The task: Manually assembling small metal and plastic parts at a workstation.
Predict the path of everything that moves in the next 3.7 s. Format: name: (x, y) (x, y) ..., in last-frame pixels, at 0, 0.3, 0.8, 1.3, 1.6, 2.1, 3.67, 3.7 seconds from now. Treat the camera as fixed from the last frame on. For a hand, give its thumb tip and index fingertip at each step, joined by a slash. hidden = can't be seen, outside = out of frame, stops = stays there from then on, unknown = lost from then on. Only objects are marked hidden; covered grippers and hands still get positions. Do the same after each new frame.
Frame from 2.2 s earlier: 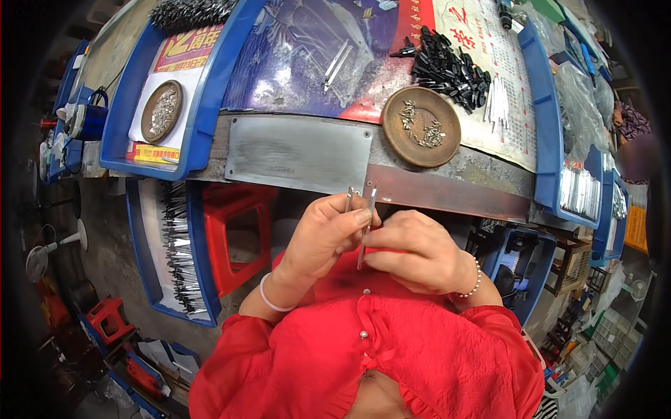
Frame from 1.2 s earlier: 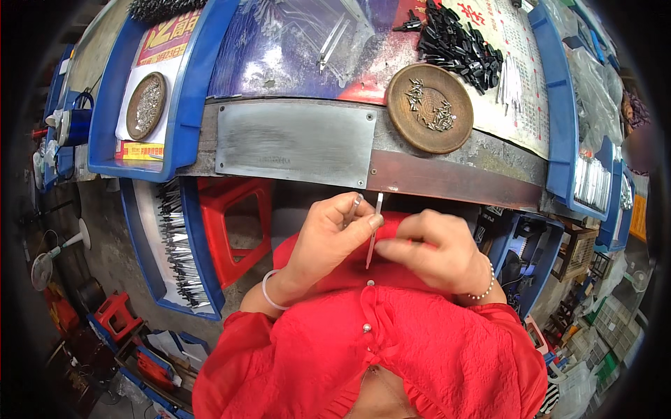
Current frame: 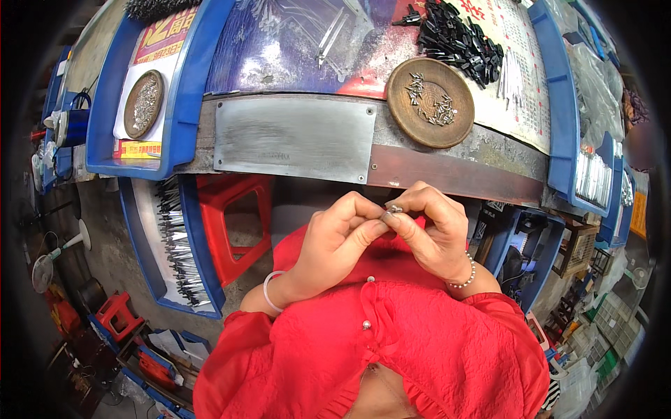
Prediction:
silver compass leg with clamp screw: (389, 213) (389, 214) (381, 247) (383, 243) (383, 243) (384, 241) (376, 225) (374, 226)
silver pointed compass leg: (396, 209) (397, 211) (386, 246) (388, 242) (388, 242) (389, 241) (380, 227) (379, 228)
left hand: (380, 223)/(377, 222) (387, 228)/(384, 226) (389, 220)/(387, 223) (390, 214)/(396, 216) (390, 214)/(397, 216) (387, 206)/(398, 216) (370, 198)/(391, 221) (372, 200)/(392, 221)
right hand: (389, 219)/(396, 210) (392, 219)/(396, 213) (389, 201)/(394, 206) (388, 190)/(395, 201) (388, 189)/(396, 200) (395, 189)/(399, 199) (405, 157)/(398, 155) (405, 155)/(399, 159)

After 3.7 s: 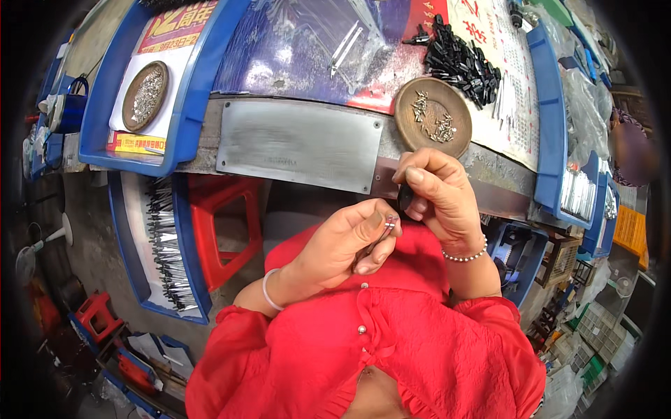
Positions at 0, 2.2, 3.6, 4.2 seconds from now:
silver compass leg with clamp screw: (377, 236) (359, 212) hidden (374, 218)
silver pointed compass leg: (382, 238) (363, 213) hidden (377, 219)
black plastic compass head: (405, 195) (366, 188) (372, 200) (382, 198)
left hand: (377, 211)/(393, 232) (349, 181)/(374, 199) (356, 194)/(375, 213) (365, 193)/(387, 209)

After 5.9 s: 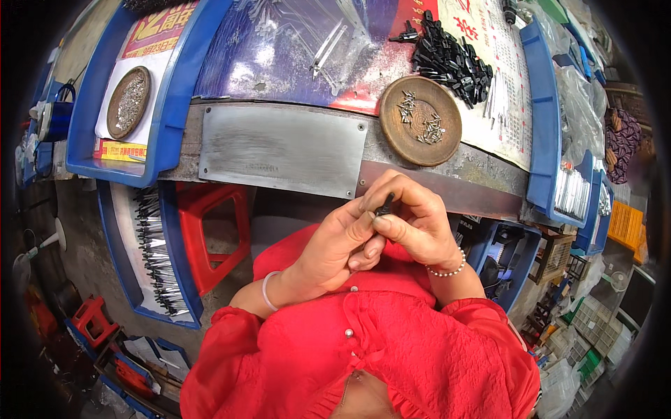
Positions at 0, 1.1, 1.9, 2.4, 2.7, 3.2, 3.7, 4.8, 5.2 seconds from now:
silver compass leg with clamp screw: hidden hidden hidden hidden hidden hidden hidden (365, 236) (342, 237)
silver pointed compass leg: hidden hidden hidden hidden hidden hidden hidden (368, 238) (346, 242)
black plastic compass head: (385, 207) (376, 215) (375, 209) (373, 202) (375, 207) (379, 210) (380, 205) (377, 215) (363, 210)
small silver screw: hidden hidden (433, 118) (398, 208) (384, 216) (384, 212) hidden hidden hidden
left hand: (369, 215)/(391, 211) (359, 215)/(382, 229) (358, 207)/(378, 222) (356, 200)/(382, 208) (356, 202)/(380, 203) (361, 205)/(386, 200) (365, 207)/(380, 210) (363, 206)/(389, 206) (341, 198)/(372, 184)
right hand: (376, 226)/(374, 212) (424, 146)/(425, 137) (444, 125)/(443, 119) (416, 206)/(414, 199) (394, 219)/(400, 213) (394, 213)/(394, 196) (386, 215)/(392, 188) (406, 213)/(396, 195) (396, 220)/(391, 204)

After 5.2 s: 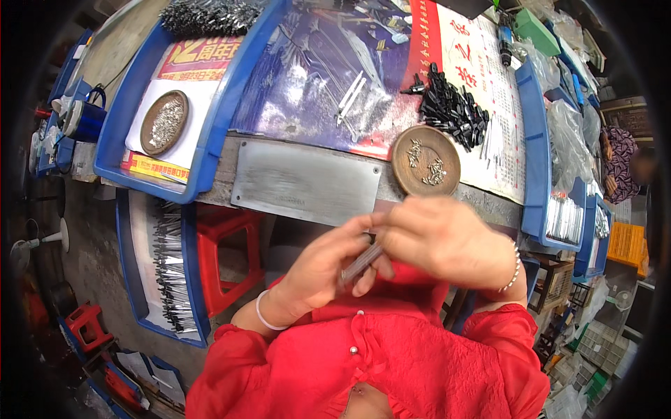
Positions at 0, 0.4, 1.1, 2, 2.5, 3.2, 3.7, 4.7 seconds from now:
silver compass leg with clamp screw: (359, 262) (334, 25) hidden hidden hidden hidden hidden hidden
silver pointed compass leg: (362, 266) (334, 27) hidden hidden hidden hidden hidden hidden
silver compass leg with clamp screw: (349, 90) (349, 90) (349, 90) (349, 90) (354, 134) (360, 213) (395, 271) (364, 236)
left hand: (358, 230)/(384, 219) (318, 193)/(311, 167) (322, 195)/(315, 171) (331, 123)/(339, 104) (343, 87)/(346, 75) (350, 233)/(359, 215) (389, 284)/(399, 274) (369, 239)/(379, 248)
right hand: (404, 248)/(401, 234) (361, 33)/(362, 25) (336, 10)/(333, 6) (370, 312)/(371, 297) (364, 309)/(367, 296) (504, 139)/(505, 133) (503, 129)/(505, 120) (397, 396)/(377, 398)

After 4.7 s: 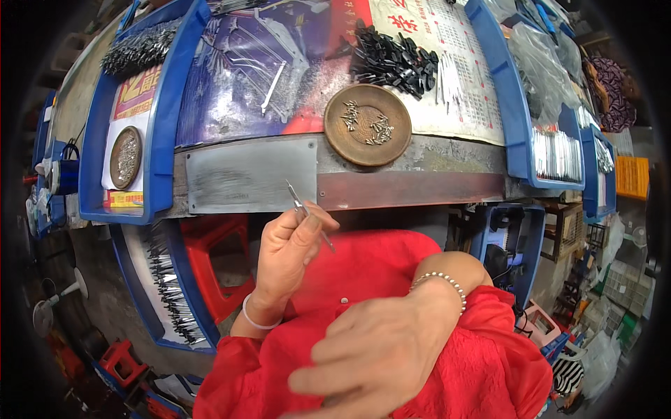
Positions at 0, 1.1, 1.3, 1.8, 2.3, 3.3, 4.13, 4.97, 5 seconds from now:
silver compass leg with clamp screw: (309, 217) (329, 243) (328, 241) (326, 238) (320, 229) (331, 228) (338, 226) (339, 233) (339, 233)
silver pointed compass leg: hidden (344, 247) (342, 246) (340, 245) (335, 227) (351, 243) (349, 227) stops
left hand: (317, 219)/(333, 226) (349, 256)/(355, 256) (349, 253)/(355, 254) (345, 251)/(352, 251) (336, 238)/(346, 241) (332, 237)/(336, 229) (337, 239)/(341, 234) (344, 246)/(341, 244) (344, 246)/(341, 245)
right hand: (350, 387)/(321, 389) (342, 230)/(341, 231) (342, 228)/(339, 229) (354, 230)/(348, 215) (351, 277)/(342, 269) (351, 235)/(347, 229) (345, 234)/(347, 226) (344, 235)/(349, 232) (343, 235)/(349, 233)

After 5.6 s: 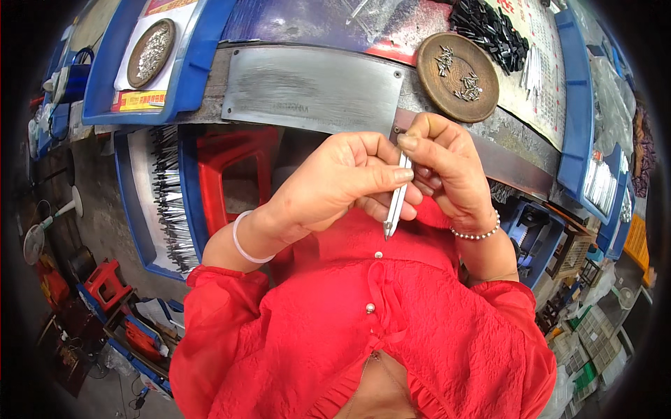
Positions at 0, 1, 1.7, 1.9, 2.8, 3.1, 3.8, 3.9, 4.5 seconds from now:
silver compass leg with clamp screw: (394, 197) (376, 181) (377, 181) (383, 185) (394, 185) (394, 185) (395, 194) (396, 194) (400, 192)
silver pointed compass leg: (401, 198) (382, 183) (382, 183) (388, 188) (399, 188) (398, 187) (398, 196) stops
black plastic compass head: hidden outside outside outside (424, 136) (409, 148) (404, 176) (401, 180) (409, 174)
left hand: (406, 167)/(403, 172) (371, 150)/(394, 171) (370, 157)/(392, 181) (375, 161)/(397, 185) (395, 154)/(417, 171) (391, 157)/(419, 169) (386, 169)/(408, 190) (385, 169)/(406, 192) (391, 161)/(412, 185)
right hand: (409, 138)/(417, 148) (406, 186)/(403, 171) (482, 84)/(474, 61) outside (447, 108)/(425, 107) (429, 122)/(407, 124) (418, 151)/(398, 161) (415, 154)/(396, 164) (424, 146)/(406, 153)

